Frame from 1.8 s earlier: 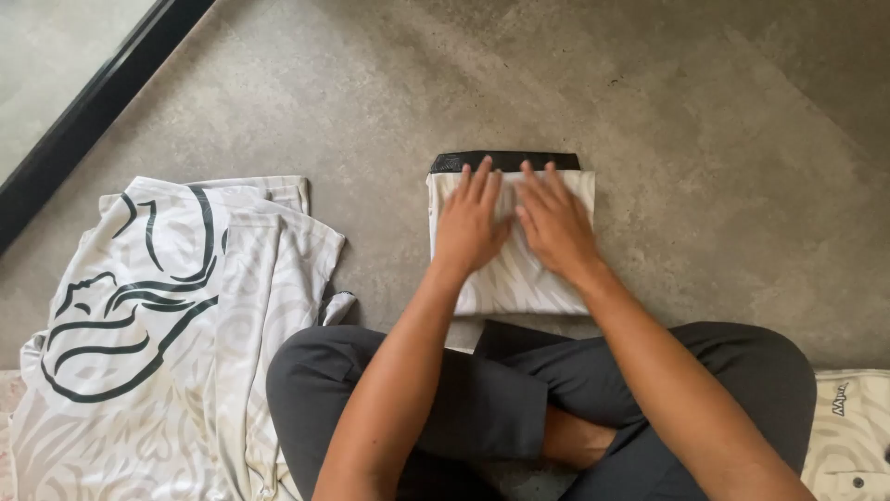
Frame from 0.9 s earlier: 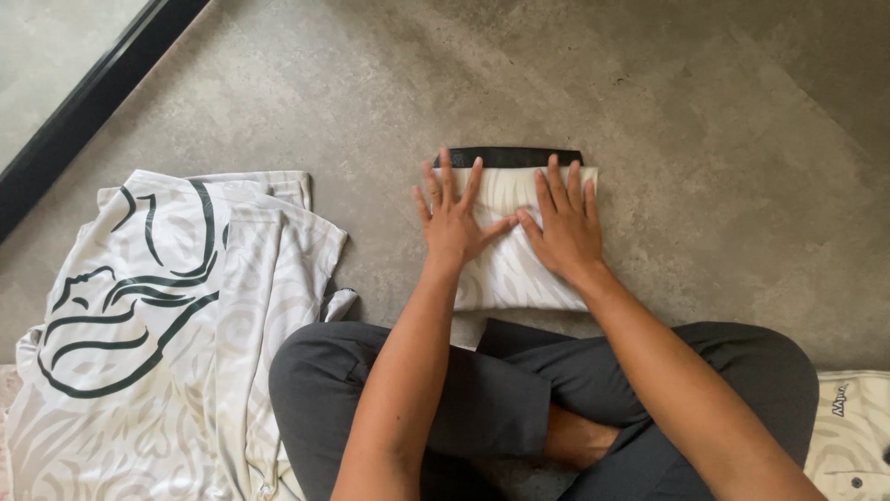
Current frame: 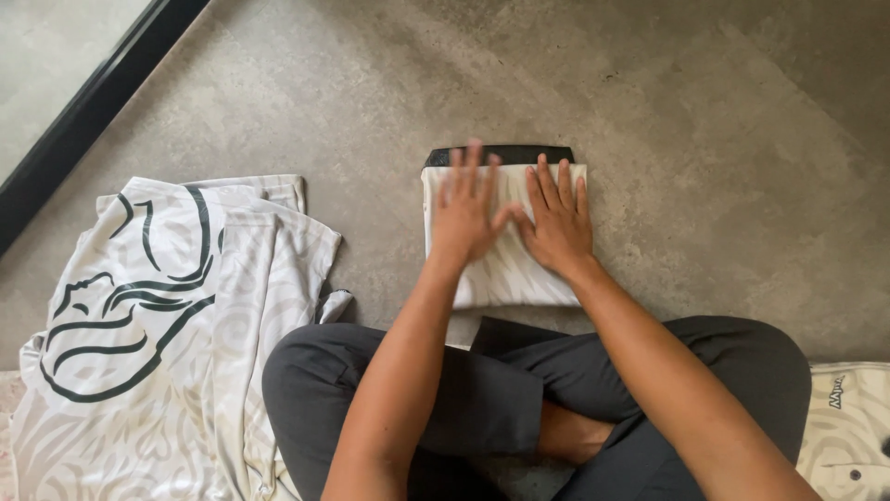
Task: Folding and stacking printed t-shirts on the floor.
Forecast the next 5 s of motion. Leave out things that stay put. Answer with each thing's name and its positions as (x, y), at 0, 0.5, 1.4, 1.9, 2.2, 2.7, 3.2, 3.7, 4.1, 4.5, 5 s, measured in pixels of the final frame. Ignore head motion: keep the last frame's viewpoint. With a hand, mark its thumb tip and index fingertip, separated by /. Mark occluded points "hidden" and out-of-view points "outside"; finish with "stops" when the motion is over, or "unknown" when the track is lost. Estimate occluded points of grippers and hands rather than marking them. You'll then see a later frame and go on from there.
folded white patterned polo shirt with black collar: (505, 227) (513, 219) (518, 216) (511, 209) (501, 208) (500, 202) (501, 212) (504, 212) (510, 215) (514, 219) (513, 231)
left hand: (516, 204)/(494, 156) (454, 173)/(407, 149) (460, 190)/(434, 180) (461, 240)/(430, 234) (451, 251)/(426, 245) (444, 242)/(427, 240) (448, 261)/(436, 249) (450, 266)/(441, 247) (452, 260)/(441, 258) (440, 255)/(439, 255) (433, 244)/(431, 255)
right hand: (515, 212)/(531, 172) (525, 200)/(540, 162) (529, 198)/(544, 159) (524, 180)/(540, 153) (537, 230)/(560, 188) (556, 248)/(583, 238) (554, 268)/(577, 246) (564, 267)/(572, 252) (563, 265)/(585, 249) (583, 253)/(598, 244) (584, 253)/(596, 253)

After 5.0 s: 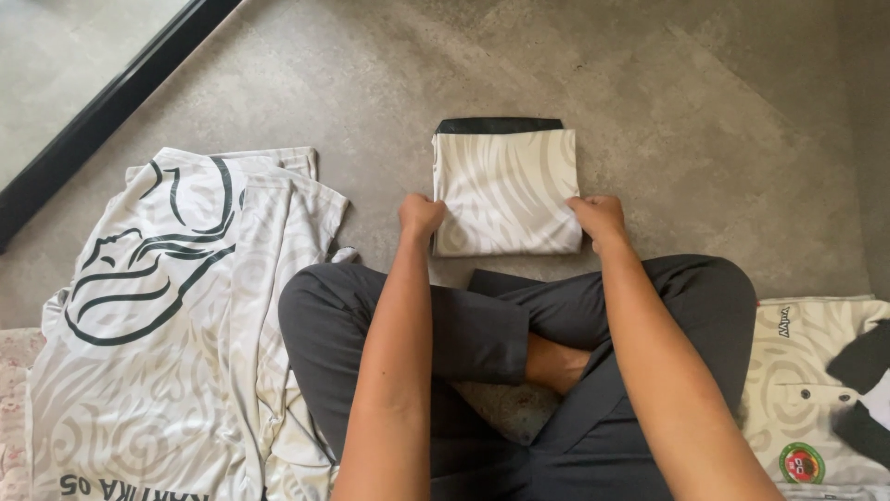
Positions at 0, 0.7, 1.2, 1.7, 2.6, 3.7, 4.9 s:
folded white patterned polo shirt with black collar: (506, 188) (504, 196) (503, 204) (504, 209) (502, 213) (504, 218) (480, 204)
left hand: (435, 205)/(433, 213) (441, 196)/(435, 207) (437, 196)/(432, 204) (440, 189)/(434, 195) (436, 174)/(418, 176) (441, 177)/(426, 168) (507, 133)/(489, 154)
right hand: (569, 202)/(580, 206) (564, 197)/(578, 198) (562, 193)/(578, 193) (563, 190)/(576, 184) (559, 179)/(585, 163) (553, 179)/(569, 169) (510, 211)/(514, 160)

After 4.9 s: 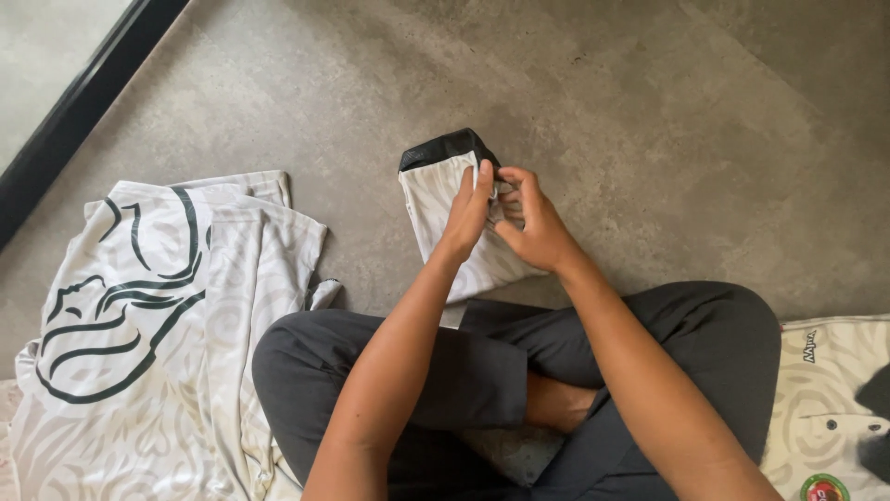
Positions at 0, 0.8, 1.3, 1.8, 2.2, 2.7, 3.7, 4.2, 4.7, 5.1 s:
folded white patterned polo shirt with black collar: (466, 220) (462, 216) (491, 217) (491, 216) (502, 207) (506, 211) (486, 192) (483, 184) stops
left hand: (492, 149)/(476, 162) (485, 171)/(480, 174) (496, 175)/(495, 164) (486, 185)/(488, 168) (474, 178)/(476, 161) (459, 180)/(458, 166) (422, 160)/(391, 149) (434, 209)/(407, 210) (426, 201)/(414, 200) (422, 206)/(406, 203)
right hand: (499, 226)/(503, 171) (522, 177)/(514, 139) (559, 147)/(558, 145) (554, 163)/(537, 159) (568, 152)/(577, 135) (567, 164)/(580, 159) (552, 165)/(574, 160) (533, 201)/(554, 191) (530, 209)/(547, 203) (538, 209)/(560, 200)

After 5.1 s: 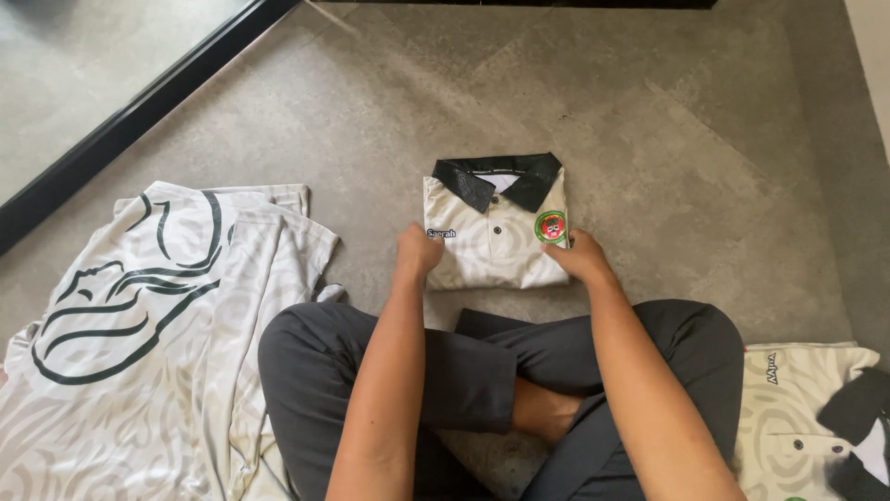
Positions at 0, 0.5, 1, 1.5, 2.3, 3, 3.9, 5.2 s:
folded white patterned polo shirt with black collar: (496, 224) (497, 237) (500, 247) (502, 245) (499, 245) (503, 250) stops
left hand: (438, 239)/(423, 237) (435, 205)/(425, 210) (434, 210)/(432, 210) (430, 211)/(429, 210) (527, 255)/(527, 214) (523, 261)/(522, 229) stops
right hand: (544, 250)/(563, 244) (524, 237)/(537, 208) (459, 298)/(453, 265) (461, 297)/(456, 266) (546, 225)/(544, 206) (522, 241)/(526, 208) (552, 213)/(559, 193) (547, 212)/(569, 190)

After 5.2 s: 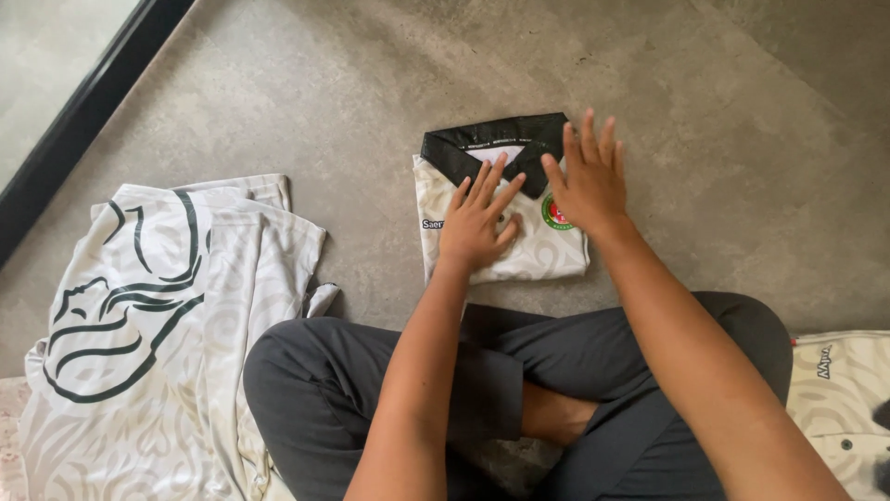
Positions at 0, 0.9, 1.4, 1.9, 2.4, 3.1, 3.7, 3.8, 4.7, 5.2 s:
folded white patterned polo shirt with black collar: (501, 200) (497, 190) (494, 197) (489, 186) (491, 189) (495, 197) (496, 202) (497, 206) (506, 195) (512, 188)
left hand: (515, 218)/(522, 175) (467, 177)/(442, 146) (450, 191)/(428, 158) (440, 229)/(418, 225) (423, 235)/(415, 230) (430, 211)/(411, 210) (441, 194)/(413, 170) (443, 196)/(421, 158) (463, 199)/(466, 169) (461, 191)/(473, 163)
right hand: (545, 157)/(571, 128) (483, 206)/(486, 166) (506, 202)/(508, 169) (552, 223)/(578, 216) (557, 236)/(568, 229) (557, 206)/(578, 198) (547, 181)/(567, 149) (545, 177)/(560, 148) (545, 187)/(546, 163) (551, 192)/(550, 158)

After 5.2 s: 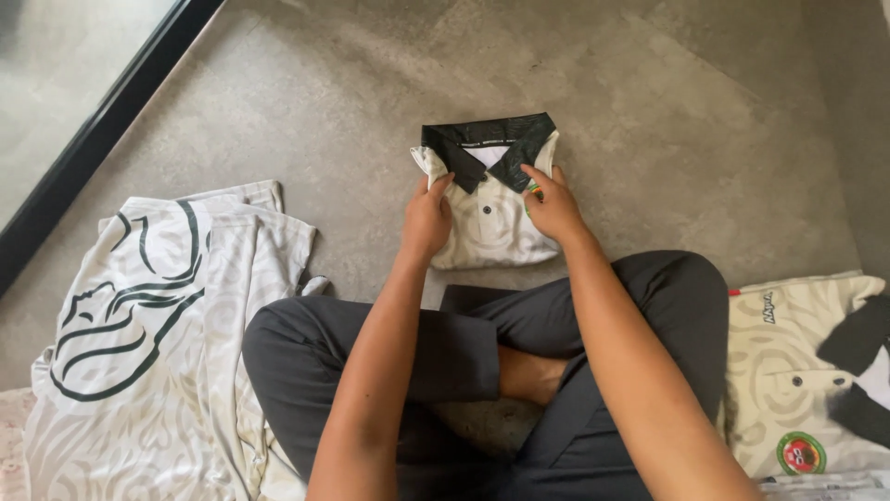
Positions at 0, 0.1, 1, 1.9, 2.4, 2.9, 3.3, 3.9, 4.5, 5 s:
folded white patterned polo shirt with black collar: (488, 195) (491, 189) (773, 263) (732, 310) (761, 298) (749, 295) (744, 296) (741, 301) (724, 309) (751, 291)
left hand: (442, 199)/(452, 174) (445, 194)/(460, 169) (750, 206)/(806, 206) (702, 228)/(720, 189) (702, 239)/(723, 197) (697, 230)/(707, 190) (688, 228)/(693, 190) (687, 247)/(695, 209) (640, 266)/(699, 206) (745, 279)/(784, 237)
right hand: (525, 197)/(521, 168) (528, 194)/(524, 165) (750, 305)/(811, 298) (739, 350)/(782, 357) (679, 325)/(776, 341) (652, 302)/(683, 287) (676, 304)/(692, 289) (660, 306)/(672, 295) (607, 344)/(667, 363) (764, 282)/(807, 288)

